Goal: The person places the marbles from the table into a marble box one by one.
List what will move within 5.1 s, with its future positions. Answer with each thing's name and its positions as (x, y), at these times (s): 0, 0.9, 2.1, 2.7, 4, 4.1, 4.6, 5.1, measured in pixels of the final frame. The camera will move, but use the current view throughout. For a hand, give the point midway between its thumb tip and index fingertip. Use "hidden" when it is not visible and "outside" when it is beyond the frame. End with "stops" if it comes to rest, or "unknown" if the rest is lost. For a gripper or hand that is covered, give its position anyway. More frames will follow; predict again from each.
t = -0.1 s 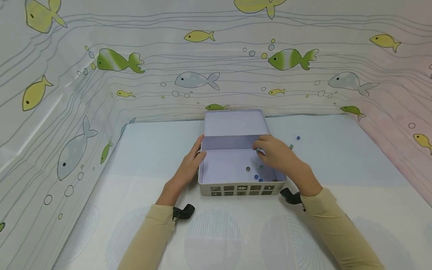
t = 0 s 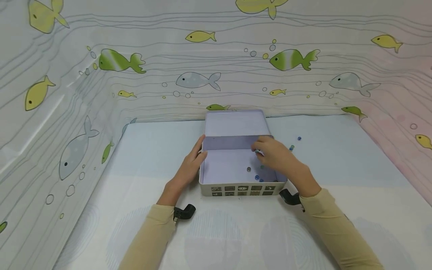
green glass marble: (257, 151) hidden (260, 164) stops
right hand: (251, 155) (252, 160) (259, 148) (280, 139) (287, 149) (287, 149) (285, 151) (282, 148)

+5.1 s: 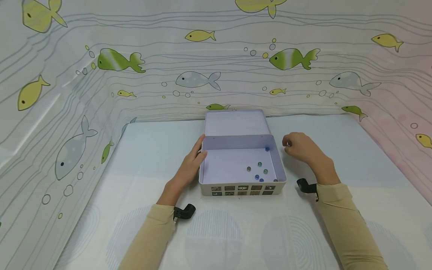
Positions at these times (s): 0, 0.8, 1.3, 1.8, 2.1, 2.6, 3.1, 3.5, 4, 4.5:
blue glass marble: (287, 145) (280, 141) (277, 139) (267, 146) (260, 151) (254, 157) hidden hidden hidden hidden
right hand: (282, 147) (277, 142) (271, 141) (260, 148) (254, 154) (248, 159) (248, 164) (248, 165) (247, 163) (250, 158)

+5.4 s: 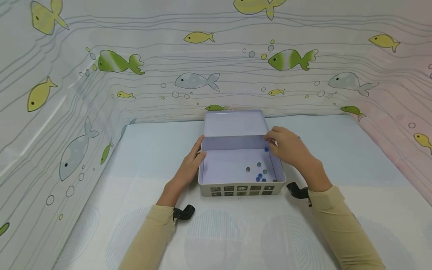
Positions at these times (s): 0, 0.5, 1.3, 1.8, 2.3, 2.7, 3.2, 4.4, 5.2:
teal glass marble: (291, 146) (291, 146) (291, 146) (291, 146) (292, 145) (292, 147) (290, 147) (284, 145) (274, 146)
right hand: (264, 142) (277, 139) (287, 142) (289, 144) (289, 146) (289, 149) (287, 149) (280, 147) (269, 148)

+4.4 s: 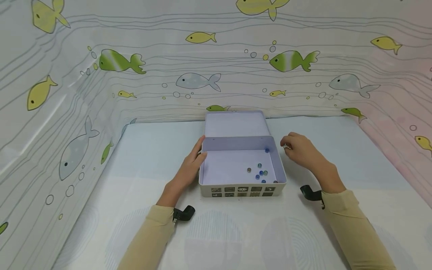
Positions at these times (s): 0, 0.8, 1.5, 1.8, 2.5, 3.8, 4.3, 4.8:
teal glass marble: (286, 146) (275, 146) (260, 159) (255, 163) hidden (256, 171) stops
right hand: (281, 148) (270, 149) (254, 162) (249, 165) (250, 169) (258, 149) (267, 140) (280, 137)

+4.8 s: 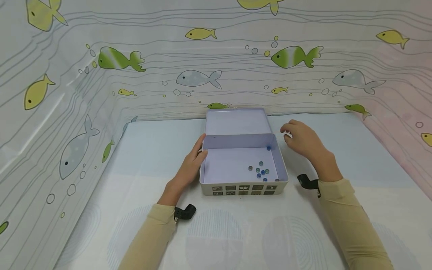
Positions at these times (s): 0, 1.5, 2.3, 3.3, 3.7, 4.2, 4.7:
dark blue glass marble: (301, 137) (301, 137) (296, 140) (292, 139) (289, 137) (280, 136) (269, 143)
right hand: (282, 135) (298, 137) (293, 142) (288, 140) (284, 138) (275, 139) (264, 146)

